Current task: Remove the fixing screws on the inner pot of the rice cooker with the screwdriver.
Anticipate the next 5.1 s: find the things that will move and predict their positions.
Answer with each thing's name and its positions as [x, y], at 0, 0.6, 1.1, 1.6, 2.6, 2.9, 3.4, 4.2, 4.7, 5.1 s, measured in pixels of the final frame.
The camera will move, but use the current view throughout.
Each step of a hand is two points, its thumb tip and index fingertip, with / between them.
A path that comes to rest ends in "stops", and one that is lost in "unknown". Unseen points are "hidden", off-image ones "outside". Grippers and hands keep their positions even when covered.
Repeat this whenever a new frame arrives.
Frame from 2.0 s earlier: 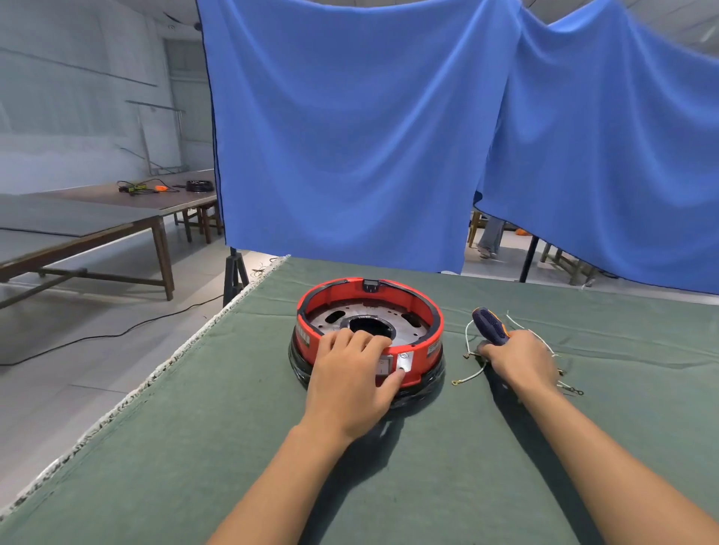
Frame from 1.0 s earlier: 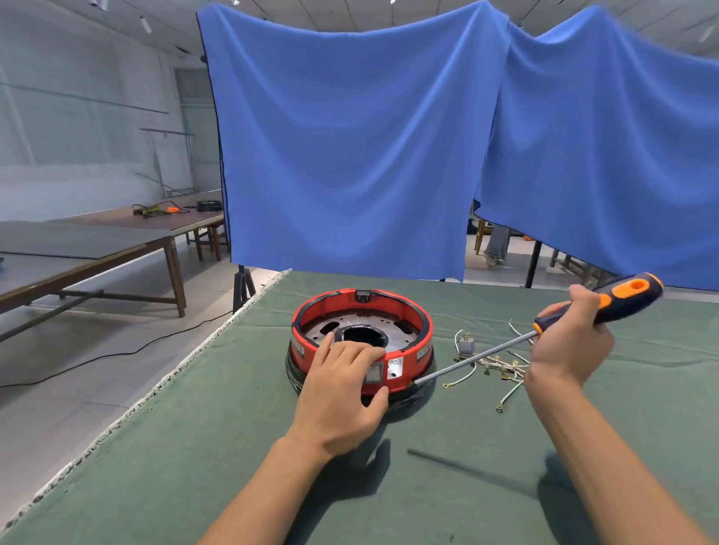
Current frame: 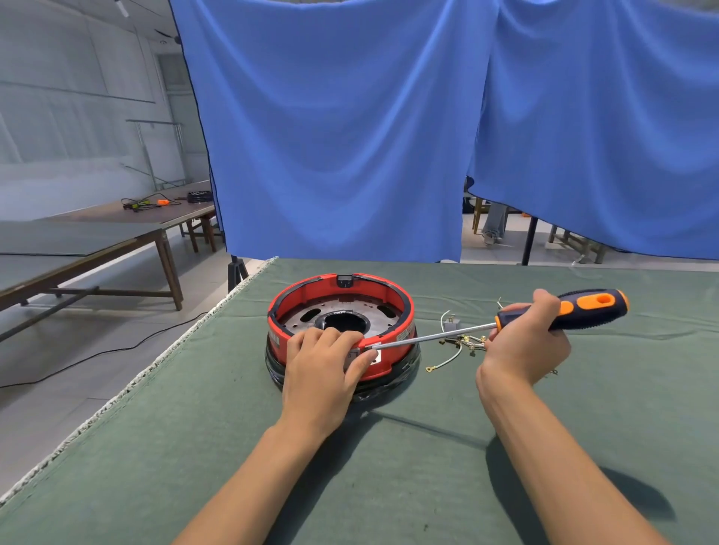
long screwdriver with navy and orange handle: [498, 323] [485, 315] [433, 261] [481, 294] [483, 321] [469, 298] [432, 267] [463, 238] [433, 255] [381, 234]
left hand: [375, 346]/[363, 336] [379, 349]/[367, 341] [382, 358]/[366, 341] [376, 380]/[361, 327] [371, 368]/[358, 322] [371, 366]/[359, 322] [371, 366]/[357, 323] [372, 381]/[345, 343] stops
right hand: [534, 291]/[506, 313] [513, 286]/[495, 307] [435, 216]/[427, 237] [507, 258]/[489, 283] [521, 288]/[497, 313] [498, 260]/[476, 285] [443, 223]/[433, 242] [479, 192]/[468, 215] [446, 207]/[435, 235] [374, 179]/[384, 221]

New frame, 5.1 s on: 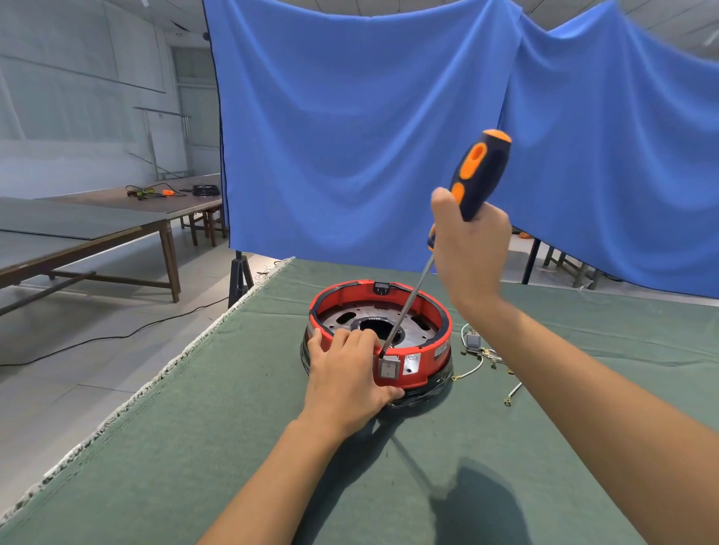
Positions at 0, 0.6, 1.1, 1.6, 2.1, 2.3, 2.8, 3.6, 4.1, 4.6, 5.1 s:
long screwdriver with navy and orange handle: [438, 245] [371, 243] [363, 241] [364, 254] [342, 258] [357, 252] [525, 297] [541, 357] [534, 358] [494, 311] [473, 307]
right hand: [438, 194]/[441, 234] [351, 189]/[372, 215] [337, 193]/[362, 215] [340, 209]/[373, 235] [313, 216]/[339, 232] [332, 208]/[359, 232] [548, 257]/[527, 281] [575, 333]/[551, 349] [570, 336]/[545, 349] [522, 275]/[505, 293] [493, 265]/[483, 287]

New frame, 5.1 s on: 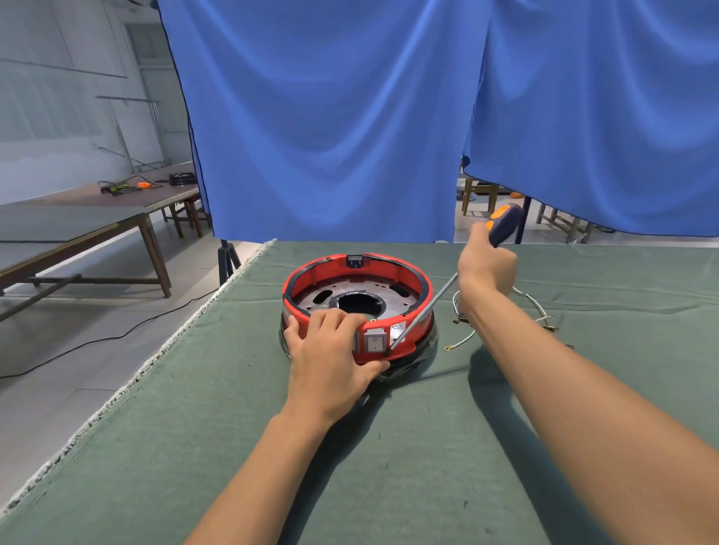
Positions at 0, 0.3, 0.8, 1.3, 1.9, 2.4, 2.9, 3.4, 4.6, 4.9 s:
long screwdriver with navy and orange handle: [462, 273] [507, 301] [522, 330] [517, 334] [519, 335] [515, 337] [492, 325] [475, 314] [465, 284] [457, 282]
right hand: [480, 226]/[471, 251] [541, 270]/[515, 287] [566, 311]/[537, 318] [557, 315]/[535, 323] [560, 317]/[535, 323] [558, 318]/[532, 323] [537, 300]/[515, 316] [510, 286]/[496, 301] [491, 242]/[475, 264] [476, 241]/[464, 263]

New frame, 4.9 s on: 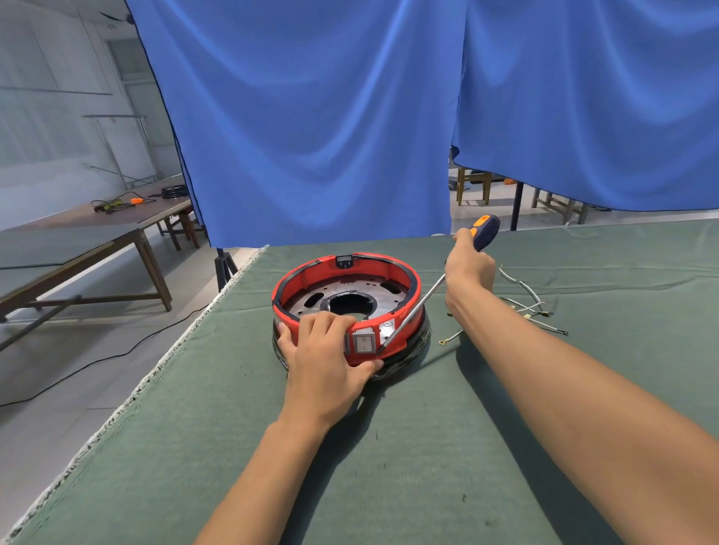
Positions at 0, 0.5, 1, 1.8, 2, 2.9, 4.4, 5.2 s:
long screwdriver with navy and orange handle: [447, 275] [494, 288] [474, 307] [465, 268] [487, 304] [481, 314] [514, 343] [462, 296]
small gray square switch: [364, 342] [364, 342] [364, 342] [364, 342] [364, 342] [366, 335] hidden [437, 315]
left hand: [378, 358]/[355, 318] [377, 353]/[354, 314] [377, 356]/[354, 314] [377, 352]/[353, 313] [378, 352]/[354, 311] [379, 345]/[357, 300] [374, 343]/[356, 319] [357, 338]/[344, 316]
right hand: [462, 232]/[452, 255] [523, 254]/[499, 272] [508, 275]/[484, 291] [486, 216]/[465, 253] [520, 273]/[497, 290] [511, 286]/[493, 303] [442, 299]/[477, 306] [430, 294]/[448, 299]

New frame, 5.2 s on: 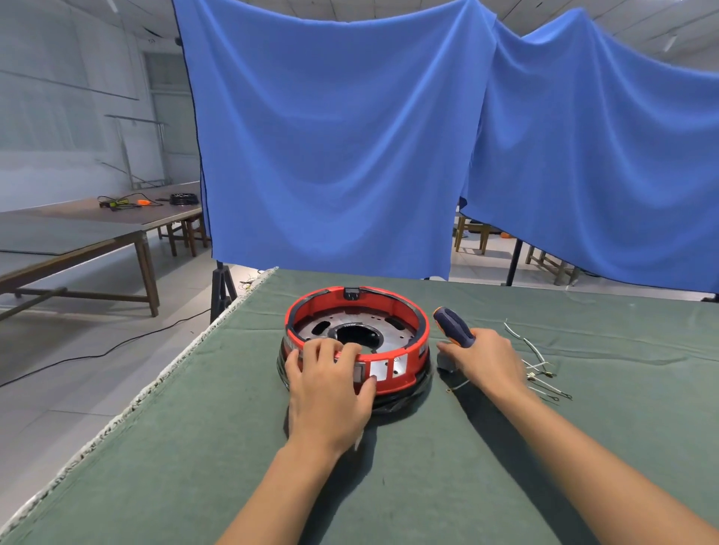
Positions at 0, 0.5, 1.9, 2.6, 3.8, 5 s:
long screwdriver with navy and orange handle: [472, 346] [496, 339] [526, 361] [528, 365] [511, 368] [432, 280]
red and black round rice cooker body: [356, 344] [374, 352] [369, 348] [357, 346] stops
left hand: [370, 376]/[358, 352] [387, 404]/[385, 363] [387, 404]/[380, 356] [389, 398]/[377, 351] [387, 395]/[378, 351] [392, 401]/[377, 353]
right hand: [440, 340]/[457, 347] [503, 286]/[490, 316] [545, 343]/[533, 356] [548, 351]/[536, 362] [531, 353]/[518, 362] [423, 246]/[438, 276]

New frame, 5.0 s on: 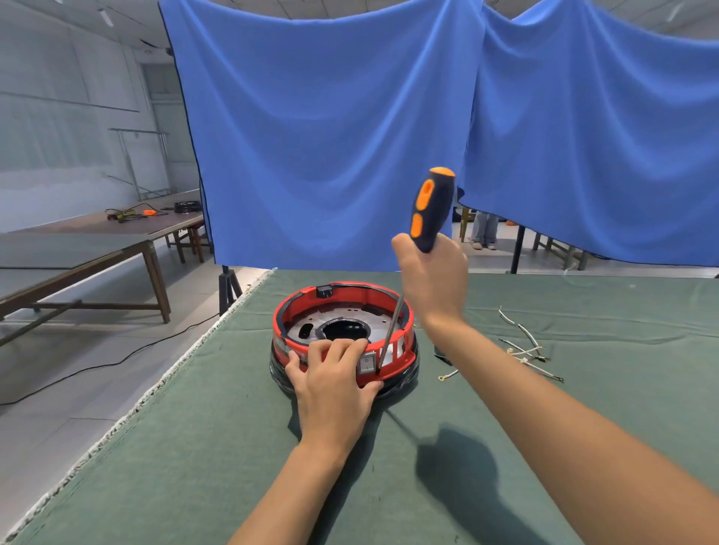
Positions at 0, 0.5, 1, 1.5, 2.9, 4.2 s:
long screwdriver with navy and orange handle: [410, 272] [494, 315] [496, 352] [486, 353] [487, 352] [475, 335]
left hand: [383, 392]/[366, 346] [369, 377]/[362, 330] [372, 380]/[363, 334] [372, 380]/[363, 334] [370, 381]/[363, 336] [368, 390]/[365, 337]
right hand: [401, 239]/[416, 267] [513, 289]/[503, 304] [517, 333]/[504, 344] [506, 334]/[494, 346] [505, 334]/[495, 345] [483, 314]/[482, 326]

